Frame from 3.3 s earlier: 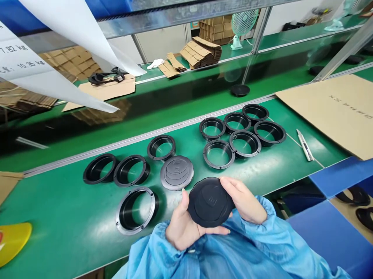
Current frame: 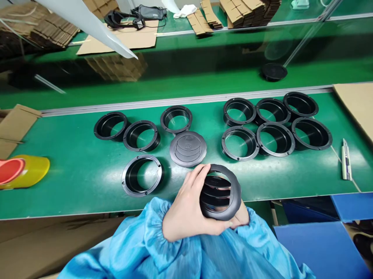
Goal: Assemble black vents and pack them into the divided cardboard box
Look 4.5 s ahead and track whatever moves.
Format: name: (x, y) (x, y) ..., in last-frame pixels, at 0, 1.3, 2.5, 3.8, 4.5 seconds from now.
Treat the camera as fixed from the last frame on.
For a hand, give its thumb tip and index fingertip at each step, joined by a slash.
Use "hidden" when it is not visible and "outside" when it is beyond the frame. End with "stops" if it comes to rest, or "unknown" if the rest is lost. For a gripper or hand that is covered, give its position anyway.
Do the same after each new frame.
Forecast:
round black louvered vent cover: (219, 192) (220, 190) (218, 190) (210, 199) (198, 195)
left hand: (228, 226)/(209, 165) (228, 224)/(214, 181) (228, 226)/(219, 179) (215, 240)/(203, 169) (189, 224)/(189, 169)

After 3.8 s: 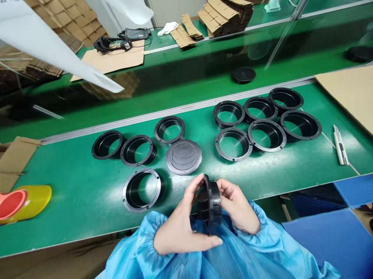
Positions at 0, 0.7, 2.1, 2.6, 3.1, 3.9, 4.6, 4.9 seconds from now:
round black louvered vent cover: (210, 205) (198, 202) (199, 202) (196, 203) (203, 208) (206, 216) (202, 203) (202, 204)
left hand: (219, 246)/(200, 175) (191, 233)/(188, 177) (177, 180)/(211, 183) (180, 181)/(212, 191) (177, 186)/(213, 183) (219, 276)/(201, 190) (176, 185)/(208, 178) (181, 180)/(213, 180)
right hand: (207, 200)/(214, 200) (204, 200)/(206, 198) (220, 186)/(211, 185) (218, 187)/(209, 188) (219, 186)/(213, 189) (209, 207)/(213, 216) (227, 186)/(221, 191) (224, 187)/(219, 192)

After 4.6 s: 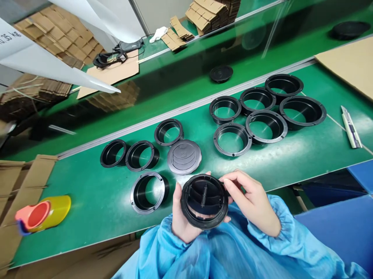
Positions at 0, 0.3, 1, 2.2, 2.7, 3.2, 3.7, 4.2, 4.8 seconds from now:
round black louvered vent cover: (204, 201) (205, 202) (206, 203) (220, 185) (220, 187) (206, 193) (202, 193) (203, 191) (206, 192)
left hand: (178, 185)/(209, 176) (183, 180)/(216, 177) (181, 182)/(213, 176) (206, 188)/(205, 169) (201, 197)/(204, 170) (189, 218)/(200, 168) (186, 211)/(200, 173) (188, 202)/(196, 169) (190, 207)/(207, 171)
right hand: (227, 181)/(222, 187) (224, 183)/(220, 189) (220, 188)/(219, 195) (218, 177)/(208, 176) (216, 183)/(206, 181) (209, 190)/(202, 189) (212, 188)/(203, 183) (214, 179)/(204, 179) (224, 178)/(212, 179)

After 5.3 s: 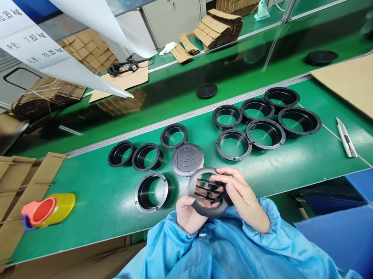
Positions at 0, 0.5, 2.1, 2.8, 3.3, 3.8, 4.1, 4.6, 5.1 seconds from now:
round black louvered vent cover: (209, 192) (209, 193) (225, 157) (226, 154) stops
round black louvered vent cover: (207, 91) (207, 91) (207, 91) (207, 91) (211, 112) (215, 139) (212, 177) (211, 188) (214, 194)
left hand: (194, 196)/(206, 168) (194, 192)/(206, 168) (214, 198)/(219, 189) (214, 198)/(220, 194) unknown
right hand: (227, 185)/(214, 179) (230, 186)/(214, 179) (217, 172)/(218, 142) (200, 114)/(200, 114) unknown

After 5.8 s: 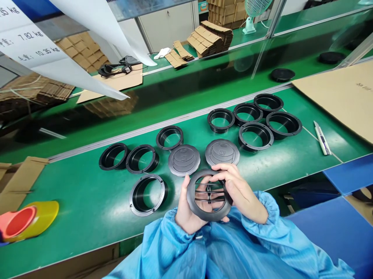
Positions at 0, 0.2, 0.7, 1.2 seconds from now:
round black louvered vent cover: (209, 195) (208, 195) (207, 194) (255, 131)
left hand: (190, 176)/(213, 178) (189, 176)/(212, 177) (196, 175)/(211, 175) (218, 180)/(228, 182)
right hand: (227, 182)/(211, 182) (228, 182)/(210, 179) (211, 229)/(208, 179) (246, 141)/(259, 114)

